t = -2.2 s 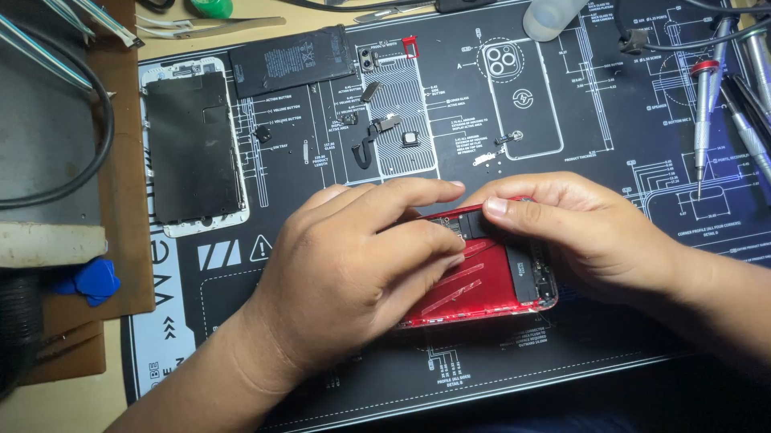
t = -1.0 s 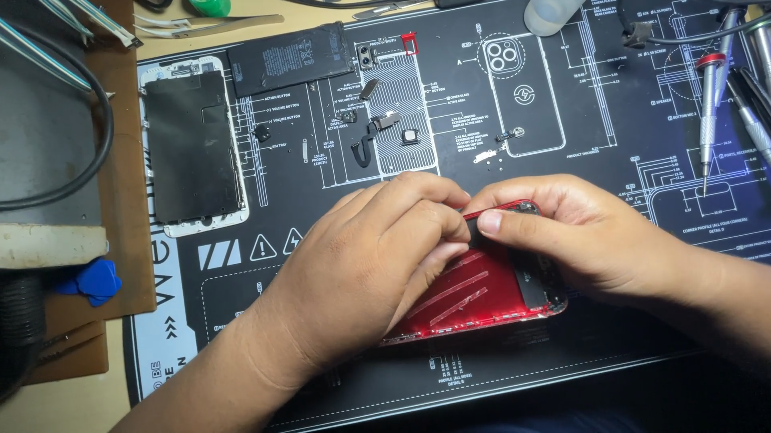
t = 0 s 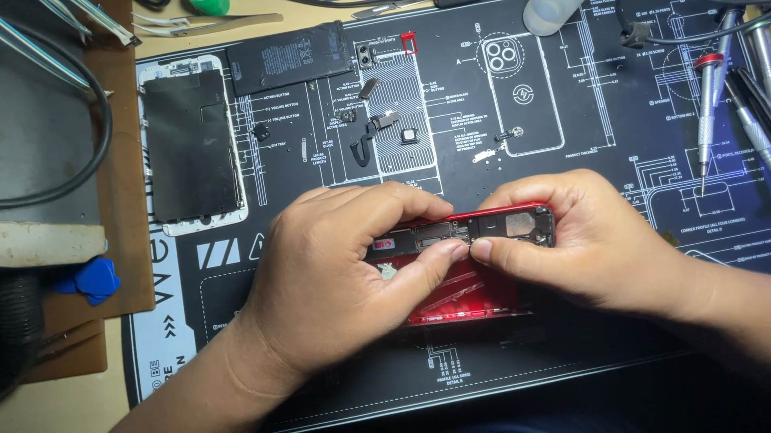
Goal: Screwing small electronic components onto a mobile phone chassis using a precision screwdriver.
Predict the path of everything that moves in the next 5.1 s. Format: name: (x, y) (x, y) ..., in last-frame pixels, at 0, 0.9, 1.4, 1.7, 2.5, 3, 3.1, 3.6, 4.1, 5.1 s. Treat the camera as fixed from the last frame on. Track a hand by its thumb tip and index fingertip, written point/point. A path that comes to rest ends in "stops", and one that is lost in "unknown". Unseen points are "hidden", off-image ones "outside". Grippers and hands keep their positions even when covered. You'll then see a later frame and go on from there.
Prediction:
left hand: (450, 245)/(442, 220) (445, 243)/(434, 227) (447, 250)/(442, 235) (453, 237)/(448, 229) (450, 227)/(446, 234) (447, 249)/(445, 231) (448, 249)/(445, 234) (448, 254)/(443, 244) (455, 258)/(439, 252) (448, 243)/(452, 226)
right hand: (472, 249)/(464, 248) (469, 253)/(456, 249) (469, 248)/(459, 257) (470, 245)/(473, 253) (475, 245)/(478, 257) (468, 245)/(466, 256) (468, 246)/(464, 256) (466, 251)/(466, 259) (465, 257)/(465, 265) (467, 243)/(469, 241)

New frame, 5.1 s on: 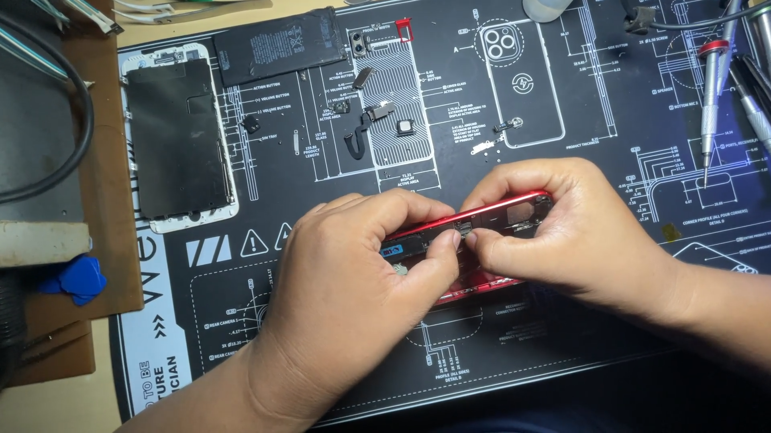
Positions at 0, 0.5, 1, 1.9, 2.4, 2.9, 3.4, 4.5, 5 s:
red phone chassis: (453, 256) (454, 255) (451, 256) (453, 258) (452, 255) (445, 245) (439, 244) (436, 245) (436, 256)
left hand: (448, 240)/(452, 222) (445, 241)/(454, 223) (444, 241)/(456, 227) (443, 240)/(451, 223) (445, 238)/(452, 224) (442, 224)/(443, 202) (454, 217)/(441, 206) (443, 220)/(438, 209) (414, 228)/(436, 203)
right hand: (466, 240)/(469, 237) (470, 238)/(473, 238) (474, 237)/(471, 239) (467, 238)/(469, 236) (473, 237)/(471, 239) (464, 223)/(455, 217) (485, 211)/(454, 210) (474, 207)/(452, 213) (489, 220)/(471, 212)

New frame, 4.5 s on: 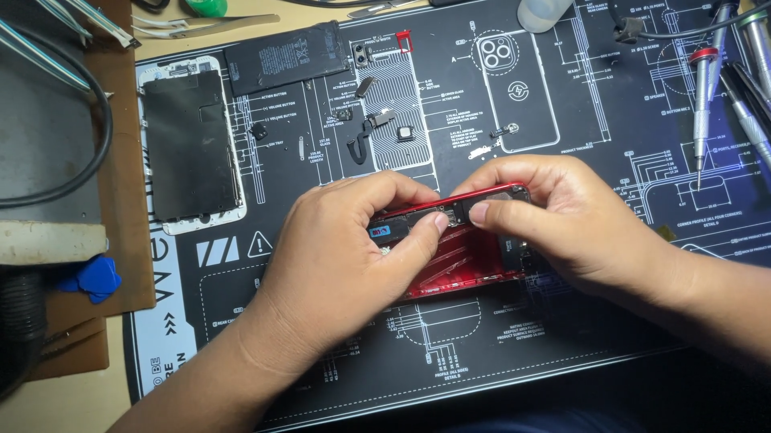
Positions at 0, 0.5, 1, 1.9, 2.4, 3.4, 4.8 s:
red phone chassis: (434, 245) (434, 256) (437, 258) (434, 272) (433, 265) (433, 268) (419, 274)
left hand: (440, 220)/(435, 211) (412, 229)/(434, 205) (449, 262)/(421, 288) (371, 246)/(373, 247) (387, 270)/(370, 217) (379, 332)/(372, 239) (365, 333)/(357, 248)
right hand: (470, 208)/(449, 215) (485, 221)/(468, 214) (476, 224)/(451, 209) (469, 311)/(439, 209) (597, 85)/(580, 83) outside outside

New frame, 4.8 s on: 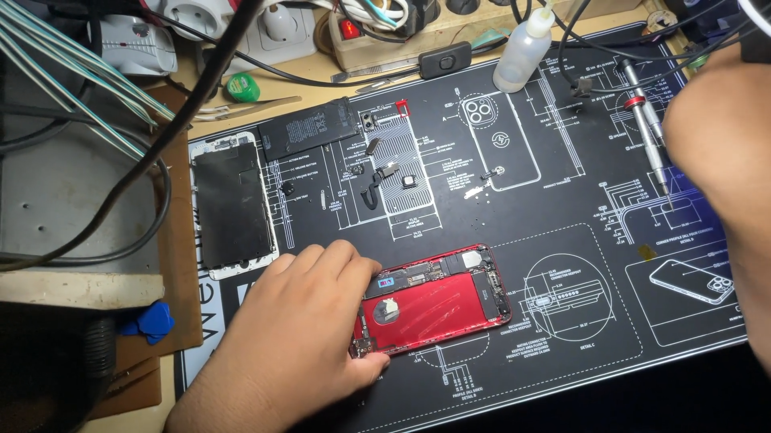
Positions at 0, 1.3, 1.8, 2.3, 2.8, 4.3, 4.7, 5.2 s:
green-capped precision screwdriver: hidden (529, 55) (472, 91) (467, 93) (467, 135) (433, 191) stops
left hand: (384, 360)/(372, 282) (384, 354)/(369, 286) (385, 353)/(372, 280) (404, 360)/(374, 270) (362, 248)/(361, 254) (395, 255)/(394, 251) (400, 254)/(396, 251) (403, 254)/(397, 249)
right hand: (748, 82)/(754, 59) (518, 78)/(509, 43) (465, 104)/(486, 37) (463, 98)/(485, 47) (462, 143)/(491, 50) (436, 207)/(444, 132) (433, 206)/(440, 136) (431, 208)/(438, 136)

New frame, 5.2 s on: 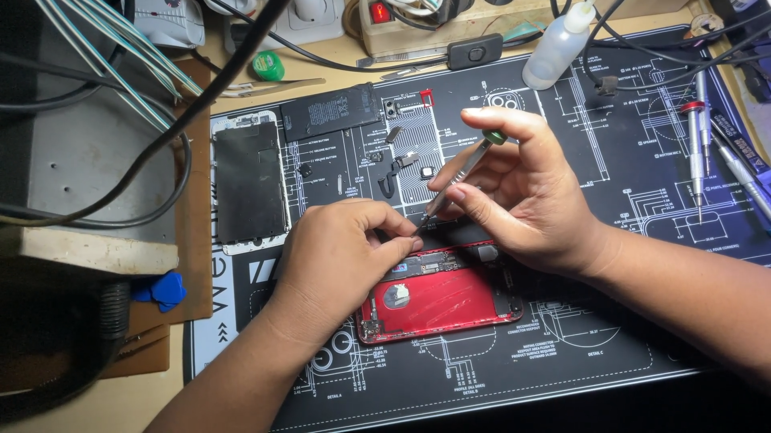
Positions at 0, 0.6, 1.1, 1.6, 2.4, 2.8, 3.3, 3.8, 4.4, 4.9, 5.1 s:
green-capped precision screwdriver: (461, 176) (459, 176) (460, 176) (465, 170) (469, 164) (469, 165) (471, 164) (521, 201) (504, 239) (496, 242) (498, 243)
left hand: (419, 244)/(413, 239) (417, 245)/(412, 238) (414, 245)/(414, 235) (406, 242)/(410, 234) (405, 243)/(409, 235) (406, 243)/(408, 236) (406, 242)/(407, 238) (431, 253)/(431, 254) stops
right hand: (453, 199)/(468, 125) (454, 197)/(465, 124) (454, 196)/(466, 119) (465, 177)/(473, 87) (464, 173)/(478, 86) (464, 172)/(478, 86) (467, 170)/(481, 84) (520, 214)/(573, 134) (505, 257)/(531, 209) (497, 257)/(509, 210) (487, 274)/(490, 252)

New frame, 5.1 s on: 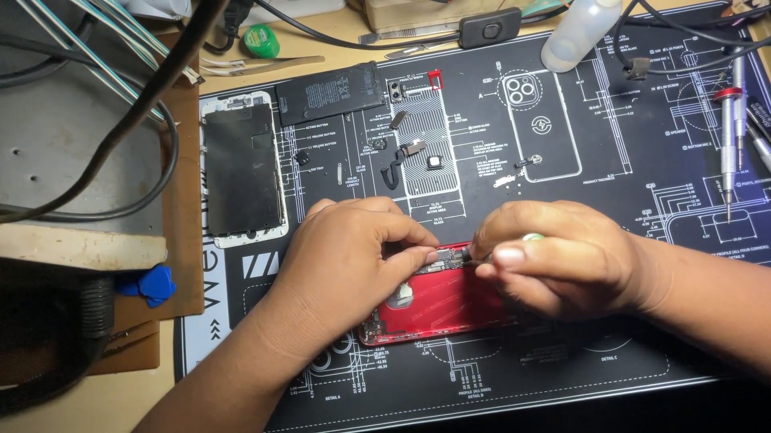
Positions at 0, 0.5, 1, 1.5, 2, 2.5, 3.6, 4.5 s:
green-capped precision screwdriver: (512, 243) (505, 256) (506, 269) (511, 256) (510, 259) (525, 259) (588, 232) (531, 243)
left hand: (437, 252)/(436, 250) (418, 251)/(418, 250) (338, 189)/(341, 190) (303, 184)/(306, 185) (306, 204)/(318, 213) (300, 198)/(313, 196) (256, 162)/(268, 162) (306, 203)/(308, 207)
right hand: (497, 275)/(504, 254) (507, 300)/(489, 273) (485, 306)/(487, 293) (500, 288)/(493, 271) (504, 292)/(492, 273) (514, 260)/(589, 228) (565, 236)/(678, 243) (510, 254)/(508, 234)

